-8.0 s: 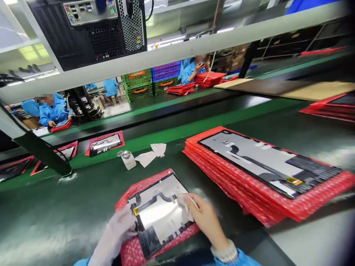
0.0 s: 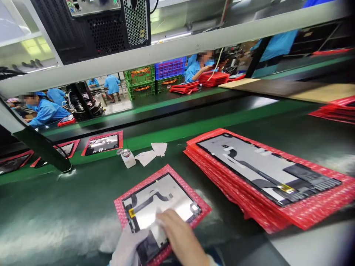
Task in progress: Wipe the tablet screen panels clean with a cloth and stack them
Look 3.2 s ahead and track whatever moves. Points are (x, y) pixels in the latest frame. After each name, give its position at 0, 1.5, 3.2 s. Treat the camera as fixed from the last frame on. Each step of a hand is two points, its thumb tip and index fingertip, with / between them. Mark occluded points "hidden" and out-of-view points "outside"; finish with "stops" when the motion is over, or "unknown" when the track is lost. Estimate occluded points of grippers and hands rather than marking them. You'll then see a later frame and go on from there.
white wiping cloth: (159, 220) (163, 186) (186, 197)
tablet screen panel: (160, 211) (151, 214) (160, 219)
left hand: (147, 216)/(154, 217) (142, 225)/(145, 206) (143, 240)/(149, 223)
right hand: (166, 218)/(158, 217) (160, 183)/(156, 185) (181, 209)/(174, 207)

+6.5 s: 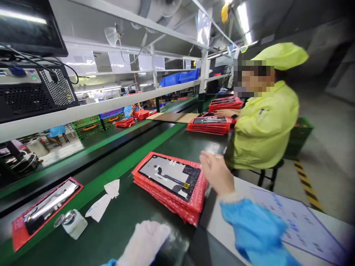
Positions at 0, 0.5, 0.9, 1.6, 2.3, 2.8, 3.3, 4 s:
white wiping cloth: (206, 157) (198, 172) (199, 262) (148, 240) outside (114, 255) (156, 194) (127, 265)
tablet screen panel: (169, 174) (166, 180) (153, 201) (119, 256) outside outside (130, 252) hidden
red bubble-wrap sleeve: (171, 178) (170, 188) (159, 209) outside stops
right hand: (200, 156)/(199, 162) (191, 168)/(193, 176) (186, 244)/(177, 244) (146, 232)/(144, 229) outside (115, 252)/(111, 262) (155, 188)/(158, 184) (129, 263)/(126, 263)

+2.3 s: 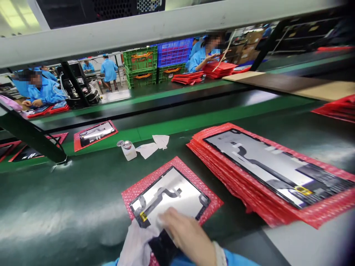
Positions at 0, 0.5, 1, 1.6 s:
white wiping cloth: (160, 222) (158, 187) (232, 168) (170, 200)
tablet screen panel: (168, 205) (167, 209) (177, 195) hidden
left hand: (157, 226)/(162, 220) (152, 234)/(161, 226) (145, 219)/(154, 205) unknown
right hand: (169, 213)/(161, 212) (160, 186)/(155, 189) (238, 163)/(240, 159) (173, 200)/(169, 198)

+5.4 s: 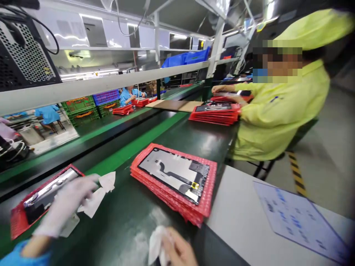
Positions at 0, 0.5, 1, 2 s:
white wiping cloth: hidden (199, 162) outside (133, 264)
tablet screen panel: (174, 172) (172, 172) outside outside
red bubble-wrap sleeve: (175, 176) (175, 178) outside outside

